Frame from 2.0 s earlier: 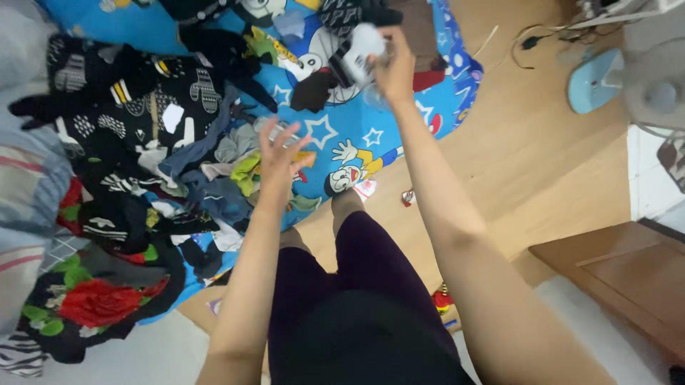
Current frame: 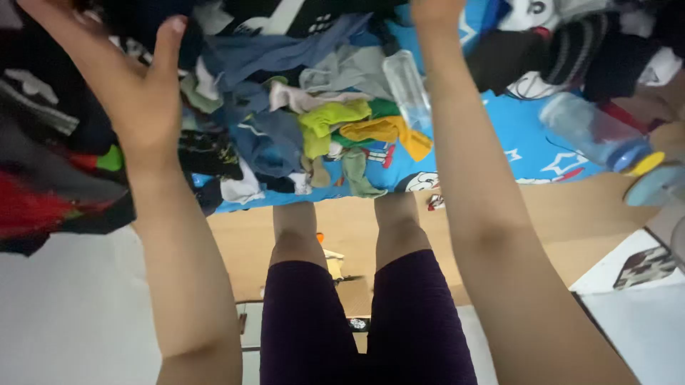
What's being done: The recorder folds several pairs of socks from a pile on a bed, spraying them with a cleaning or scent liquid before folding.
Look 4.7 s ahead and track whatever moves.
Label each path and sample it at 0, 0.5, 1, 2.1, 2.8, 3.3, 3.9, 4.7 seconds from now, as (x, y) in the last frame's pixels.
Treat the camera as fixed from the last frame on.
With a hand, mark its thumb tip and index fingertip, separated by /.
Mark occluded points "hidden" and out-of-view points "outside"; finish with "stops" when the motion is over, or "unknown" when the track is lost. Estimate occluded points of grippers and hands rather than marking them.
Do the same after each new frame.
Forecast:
pale pink sock: (305, 99) (305, 99) (305, 99) (305, 99) (305, 99) (305, 99) (246, 157) (188, 181)
white sock with red stripes: hidden hidden (301, 185) (152, 247) (253, 237) (228, 204) (233, 203) (243, 200)
lime green sock: (330, 120) (330, 120) (330, 120) (330, 120) (330, 120) (301, 144) (236, 209) (236, 209)
light grey sock: (348, 71) (348, 71) (348, 71) (348, 71) (348, 71) (348, 71) (348, 71) (340, 169)
slate blue sock: (268, 139) (265, 119) (210, 213) (210, 213) (300, 170) (164, 171) stops
left hand: (173, 55)/(58, 12) (336, 156)/(317, 116) (308, 217)/(309, 192) (143, 254)/(152, 232) (258, 230)/(248, 208) (221, 199)/(222, 180) (209, 214)/(225, 199) (277, 202)/(233, 157)

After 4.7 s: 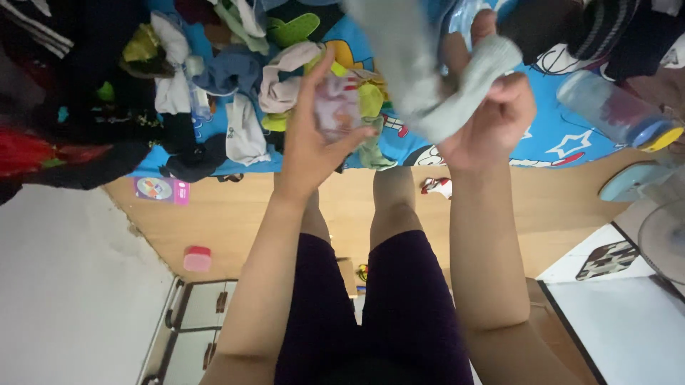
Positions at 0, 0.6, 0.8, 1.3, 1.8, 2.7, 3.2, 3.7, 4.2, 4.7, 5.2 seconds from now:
pale pink sock: (283, 75) (283, 75) (283, 75) (283, 75) (283, 75) (283, 75) (283, 75) (283, 75) (283, 75) (275, 96) outside
pale pink sock: hidden hidden hidden (357, 89) (357, 89) (357, 89) (349, 81) (309, 66) (234, 140) (211, 176) hidden
white sock with red stripes: (337, 105) (294, 84) (276, 108) (271, 104) (266, 100) (286, 125) (291, 145) (221, 113) stops
lime green sock: (369, 96) (369, 96) (369, 96) (298, 114) (318, 85) (360, 47) hidden hidden hidden hidden outside
mustard yellow sock: (426, 101) (426, 101) (404, 90) (345, 135) (304, 123) stops
sage green sock: (374, 150) (374, 150) (374, 150) (374, 150) (381, 125) (464, 58) stops
light grey sock: (439, 86) hidden hidden hidden hidden hidden hidden hidden hidden hidden outside
dark green sock: (412, 77) (412, 77) (412, 77) (412, 77) (412, 77) (411, 63) (398, 66) (390, 68) stops
left hand: (361, 119)/(328, 56) (304, 81)/(264, 38) (280, 115)/(266, 76) (292, 126)/(297, 126) (311, 117)/(304, 102) (291, 119)/(287, 89) (291, 145)/(285, 108) (302, 112)/(261, 75) (231, 141)/(195, 90) (214, 153)/(211, 136) unknown
right hand: (494, 80)/(486, 19) outside (393, 86)/(411, 67) (309, 179)/(308, 164) (377, 140)/(381, 136) (380, 78)/(391, 60) (386, 83)/(387, 66) (326, 71)/(323, 71) (290, 82)/(304, 83) (296, 95)/(295, 71) outside

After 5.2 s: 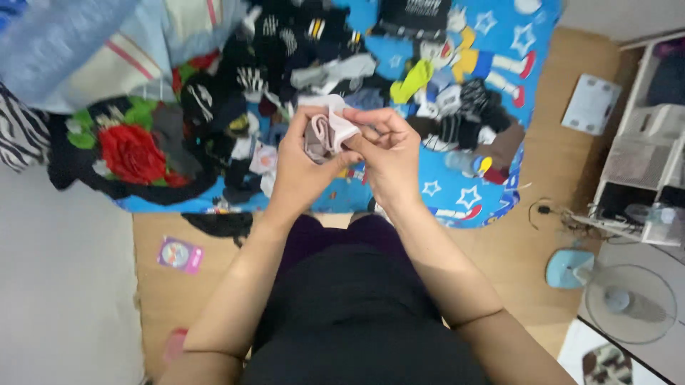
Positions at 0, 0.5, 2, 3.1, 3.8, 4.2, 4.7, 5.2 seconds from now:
pale pink sock: (340, 123) (352, 139) (332, 147) (342, 167) (385, 151) (354, 160) (359, 161) (444, 112)
pale pink sock: (319, 137) (310, 162) (309, 205) (302, 246) (287, 248) (270, 244) (258, 265) (252, 221)
left hand: (348, 147)/(330, 119) (331, 140)/(322, 127) (325, 159)/(321, 155) (319, 170)/(336, 178) (316, 201)/(322, 201) (272, 195)/(292, 189) (270, 207)/(291, 214) (273, 183)/(279, 169)
right hand: (350, 135)/(358, 115) (379, 111)/(371, 110) (351, 119)/(348, 106) (350, 134)/(341, 135) (453, 80)/(453, 79) (417, 86)/(419, 83) (432, 75)/(431, 74) (457, 79)/(449, 73)

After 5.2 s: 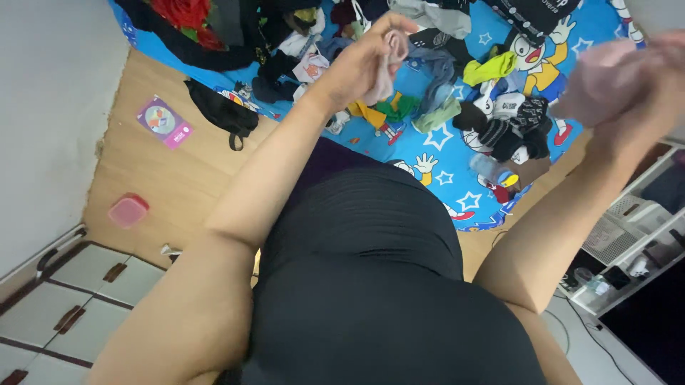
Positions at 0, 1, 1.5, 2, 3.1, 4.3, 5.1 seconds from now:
pale pink sock: (605, 83) (432, 122) (492, 83) (560, 39) (449, 96) (467, 106) (597, 97)
pale pink sock: (387, 64) (421, 61) hidden hidden (485, 56) (504, 62) (599, 7)
left hand: (397, 51)/(415, 38) (425, 71)/(423, 54) unknown
right hand: (645, 55)/(636, 46) (449, 70)/(452, 70) unknown

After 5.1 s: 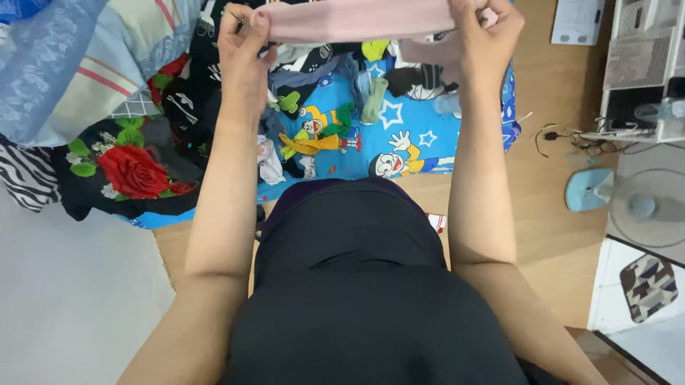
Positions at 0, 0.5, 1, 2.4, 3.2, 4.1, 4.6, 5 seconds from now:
pale pink sock: (433, 53) (418, 58) (425, 165) (401, 102) hidden (350, 36) (367, 27) (360, 47)
pale pink sock: (359, 19) (395, 61) (355, 45) (366, 67) (379, 94) (361, 82) (342, 28) (341, 26)
left hand: (262, 21)/(255, 28) (334, 33)/(385, 62) (342, 15)/(353, 3) (360, 80)/(359, 71) (339, 54)/(355, 32) (359, 63)/(348, 21) (337, 64)/(337, 20) (335, 67)/(333, 33)
right hand: outside/(468, 21) (395, 49)/(403, 44) (394, 134)/(398, 110) (396, 45)/(404, 44) unknown

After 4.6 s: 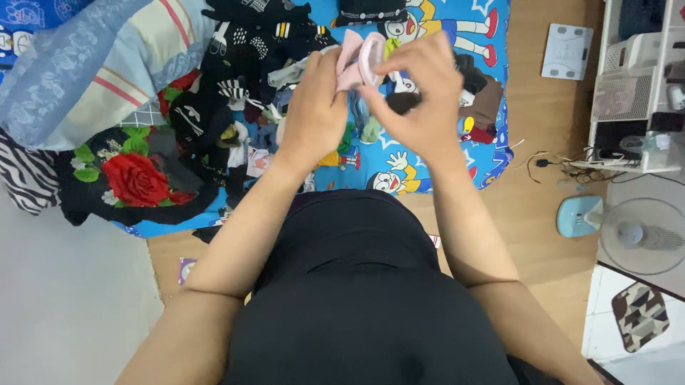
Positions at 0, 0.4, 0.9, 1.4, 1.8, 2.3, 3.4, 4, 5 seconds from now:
pale pink sock: (369, 59) (362, 76) (379, 85) (440, 52) (401, 76) (382, 66) (320, 95) (362, 71) (287, 97)
pale pink sock: (347, 59) (345, 57) (350, 111) (323, 85) (324, 77) (319, 73) (303, 105) (314, 100) (271, 121)
left hand: (341, 89)/(342, 52) (339, 92)/(337, 63) (367, 106)/(372, 79) (331, 69)/(343, 56) (298, 44)/(346, 32) (299, 49)/(344, 40) (295, 53)/(348, 56) (299, 73)/(343, 51) (262, 115)/(269, 102)
right hand: (375, 87)/(382, 71) (386, 70)/(386, 75) (363, 78)/(373, 59) (480, 24)/outside (426, 19)/outside (409, 15)/outside (325, 53)/(333, 44) (374, 38)/(386, 35) (346, 119)/(360, 110)

